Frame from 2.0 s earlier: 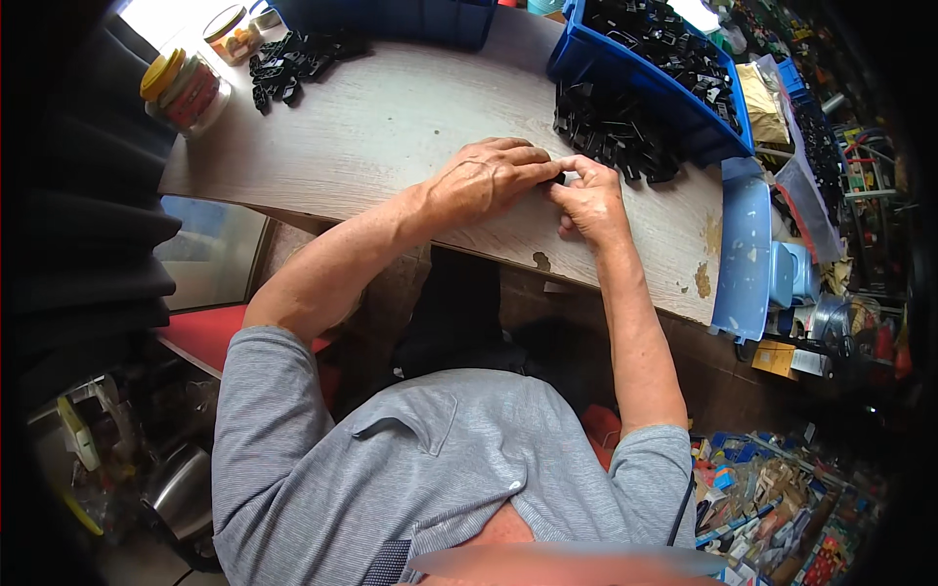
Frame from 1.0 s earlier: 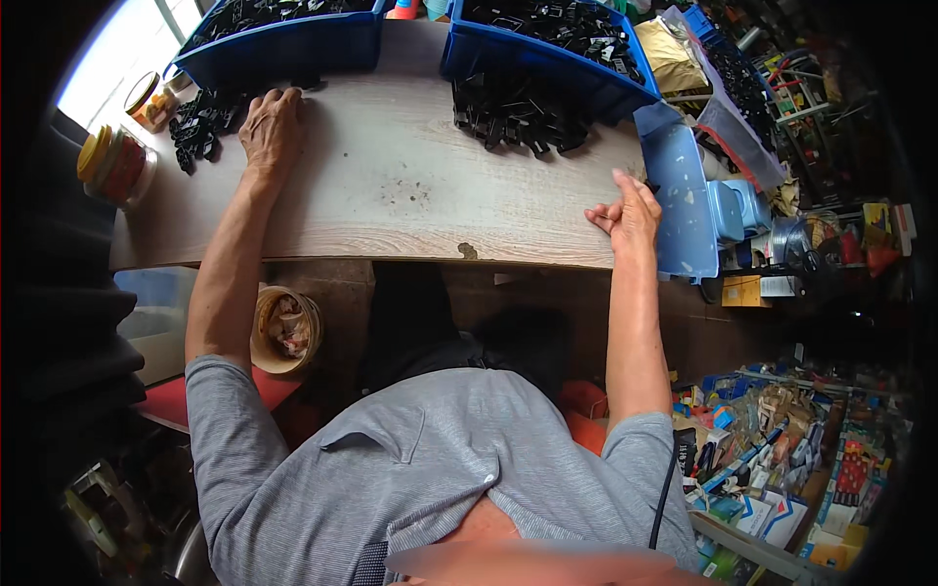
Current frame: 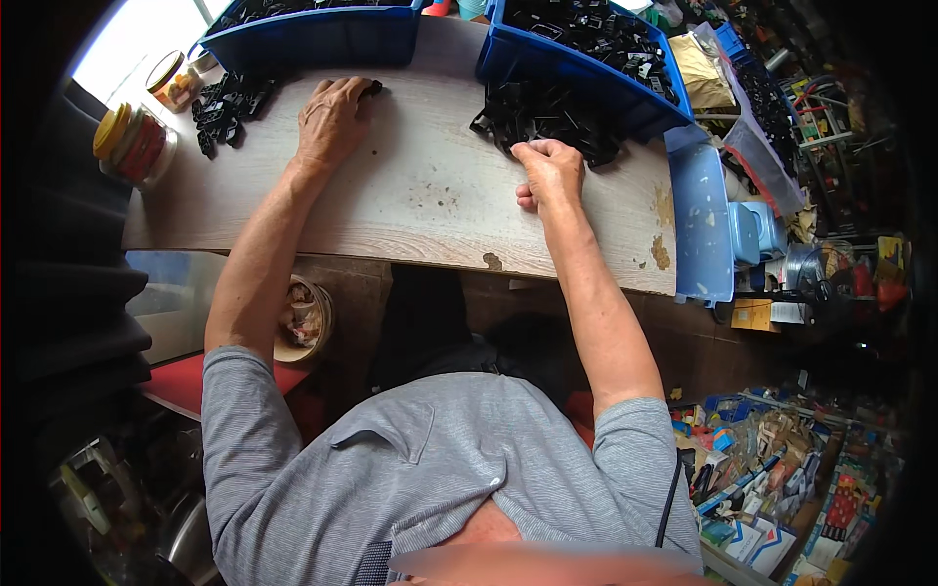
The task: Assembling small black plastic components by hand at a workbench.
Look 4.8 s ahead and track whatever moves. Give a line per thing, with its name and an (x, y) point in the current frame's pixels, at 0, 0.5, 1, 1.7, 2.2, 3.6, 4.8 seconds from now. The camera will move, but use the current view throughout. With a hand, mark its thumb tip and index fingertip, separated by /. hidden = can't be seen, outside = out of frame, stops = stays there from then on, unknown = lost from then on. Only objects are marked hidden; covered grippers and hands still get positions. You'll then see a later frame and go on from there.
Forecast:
black plastic clip lever: (372, 88) (380, 115) (398, 122) (478, 163) (503, 175) (592, 177) hidden
black plastic clip base: (511, 148) (509, 149) (518, 147) (493, 169) (509, 174) (592, 177) hidden
black plastic clip lever: hidden hidden hidden hidden hidden (299, 97) (346, 121)
left hand: (368, 98)/(369, 83) (382, 114)/(385, 98) (390, 135)/(393, 110) (462, 159)/(480, 145) (478, 179)/(512, 160) (292, 91)/(285, 102) (335, 130)/(334, 105)
right hand: (511, 145)/(521, 151) (512, 146)/(517, 153) (500, 148)/(516, 148) (492, 182)/(496, 168) (501, 185)/(497, 169) (600, 184)/(602, 184) (522, 143)/(546, 146)

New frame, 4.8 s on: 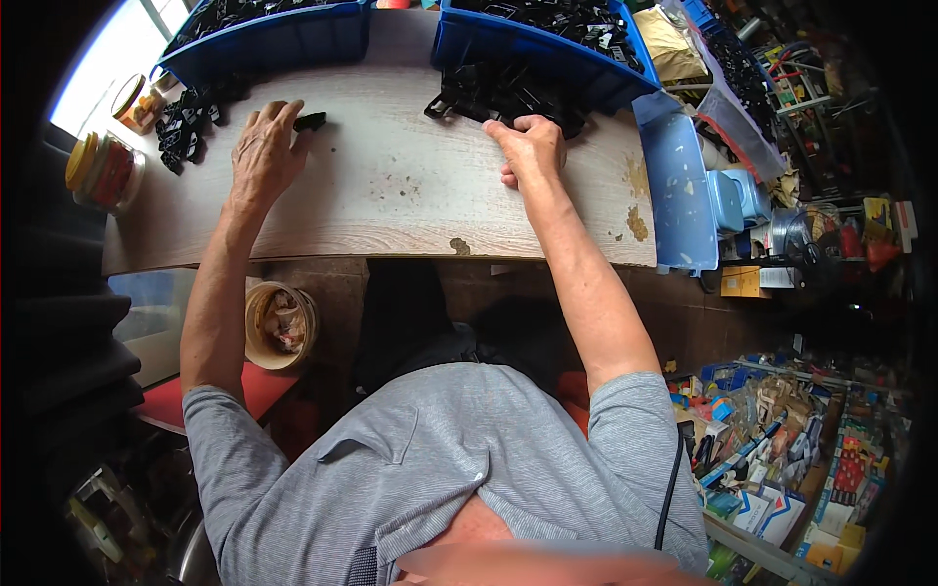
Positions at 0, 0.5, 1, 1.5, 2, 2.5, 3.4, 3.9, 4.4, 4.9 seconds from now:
black plastic clip lever: (309, 122) (372, 130) (460, 171) (482, 176) (473, 177) (476, 161) (642, 180) hidden hidden hidden
black plastic clip base: (501, 123) (482, 145) (472, 170) (486, 175) (477, 175) (476, 161) (642, 180) hidden hidden hidden
black plastic clip lever: hidden hidden hidden hidden hidden hidden (247, 147) (350, 153) (391, 150) (458, 137)
black plastic clip base: hidden hidden hidden hidden hidden hidden hidden (542, 134) (525, 131) (475, 149)
left hand: (299, 131)/(297, 107) (364, 140)/(375, 115) (447, 166)/(465, 155) (454, 188)/(482, 162) (451, 192)/(476, 162) (214, 143)/(201, 116) (252, 143)/(244, 136) (349, 161)/(339, 156) (388, 161)/(385, 147) (450, 146)/(458, 125)
right hand: (487, 125)/(513, 127) (484, 159)/(494, 160) (465, 181)/(470, 176) (473, 185)/(477, 176) (473, 184)/(476, 174) (476, 175)/(488, 166) (644, 171)/(646, 174) (543, 141)/(557, 138) (520, 140)/(533, 153) (482, 161)/(488, 135)

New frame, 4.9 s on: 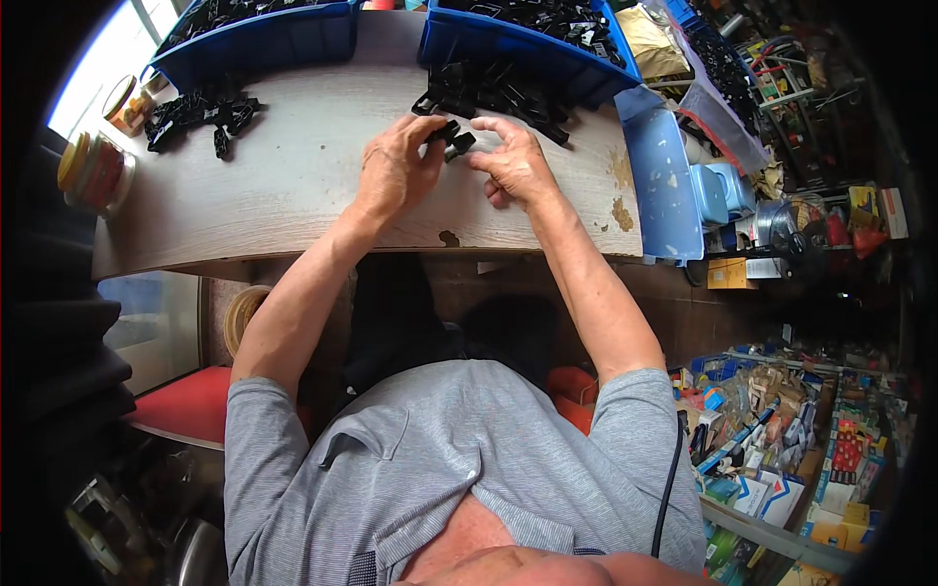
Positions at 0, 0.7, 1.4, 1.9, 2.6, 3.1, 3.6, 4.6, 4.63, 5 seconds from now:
black plastic clip lever: (444, 133) (457, 155) (481, 151) (644, 167) hidden hidden hidden hidden hidden hidden
black plastic clip base: (460, 145) (464, 153) (481, 151) (644, 167) hidden hidden hidden hidden hidden hidden
black plastic clip lever: (221, 144) (221, 144) (239, 146) (252, 148) (455, 139) (466, 147) (460, 159) hidden hidden hidden
black plastic clip base: (554, 133) (554, 133) (554, 133) (554, 133) (540, 145) (482, 150) (467, 155) hidden hidden hidden
left hand: (437, 142)/(444, 122) (443, 157)/(461, 145) (253, 125)/(228, 113) (250, 149)/(244, 132) (447, 144)/(449, 133) (459, 149)/(467, 133) (450, 165)/(461, 146) (442, 180)/(458, 153) (443, 179)/(459, 154) (424, 150)/(433, 119)
right hand: (467, 157)/(473, 131) (462, 162)/(465, 149) (485, 165)/(495, 158) (597, 145)/(600, 146) (544, 148)/(550, 156) (470, 161)/(476, 157) (457, 168)/(461, 151) (457, 177)/(453, 157) (457, 178)/(453, 158) (457, 176)/(461, 163)

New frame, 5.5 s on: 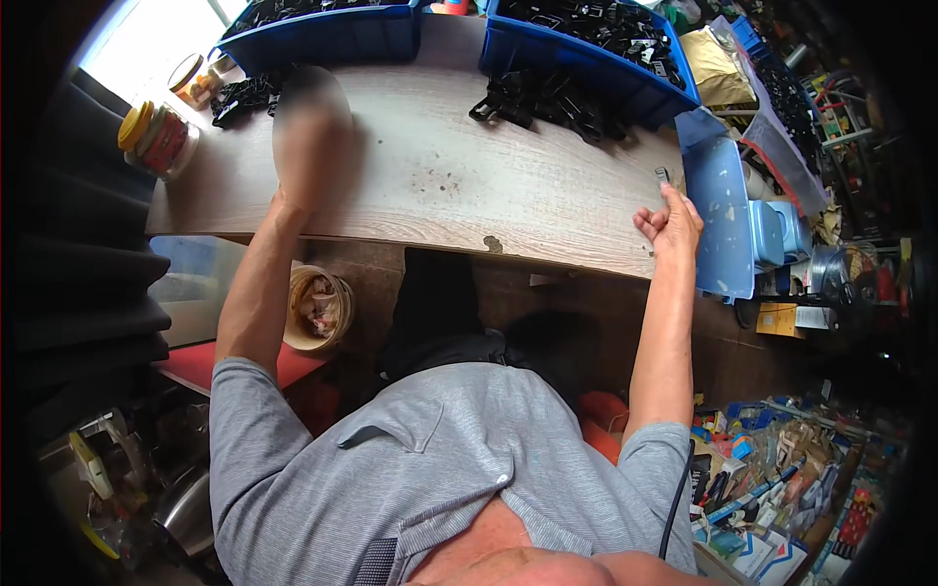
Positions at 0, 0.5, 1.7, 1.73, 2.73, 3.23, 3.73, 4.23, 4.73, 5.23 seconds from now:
black plastic clip lever: hidden (402, 128) (468, 140) (477, 139) (520, 157) (578, 160) (679, 189) stops
black plastic clip base: hidden hidden (513, 146) (512, 145) (523, 157) (578, 160) (679, 189) stops
black plastic clip lever: hidden hidden (309, 93) (309, 93) (309, 93) (309, 93) (372, 100) (351, 109) (396, 120) (394, 123)
left hand: (343, 115)/(333, 101) (400, 136)/(400, 116) (461, 153)/(469, 127) (470, 150)/(480, 126) (497, 172)/(529, 143) (387, 82)/(391, 62) (366, 100)/(372, 88) (341, 109)/(355, 90) (387, 127)/(399, 104) (385, 129)/(393, 114)
right hand: (661, 183)/(662, 187) (573, 150)/(581, 147) (524, 160)/(533, 148) (524, 162)/(531, 150) (525, 172)/(522, 154) (579, 171)/(589, 171) (635, 164)/(639, 172) (505, 123)/(524, 136) (477, 117)/(501, 124) (483, 115)/(502, 119)

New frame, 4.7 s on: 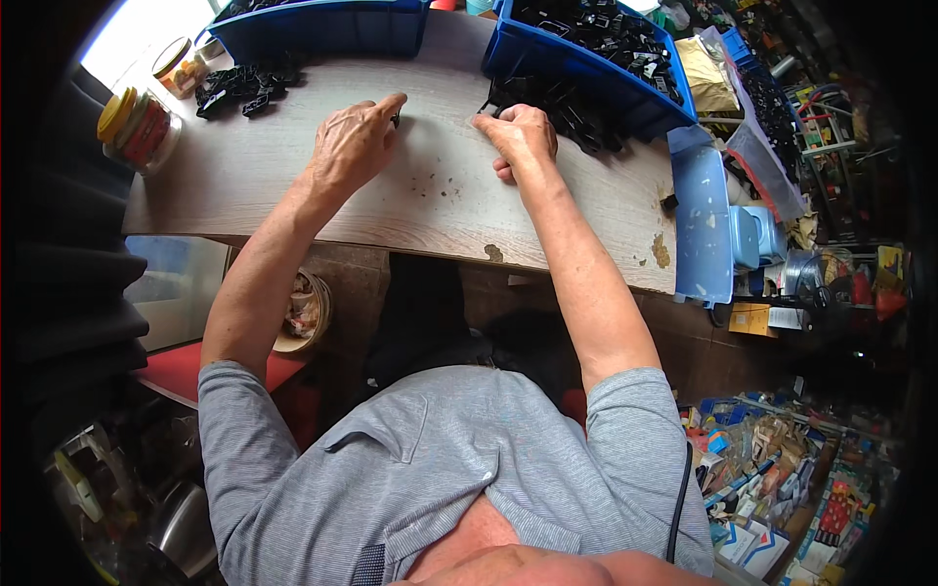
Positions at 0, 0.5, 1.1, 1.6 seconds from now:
black plastic clip lever: (394, 120) (392, 123) (443, 129) (472, 153)
black plastic clip base: (488, 110) (492, 110) (468, 142) (480, 154)
left hand: (380, 126)/(393, 102) (378, 128)/(387, 112) (429, 137)/(444, 117) (454, 152)/(478, 142)
right hand: (474, 120)/(496, 128) (480, 119)/(497, 123) (476, 155)/(483, 150) (484, 168)/(482, 151)

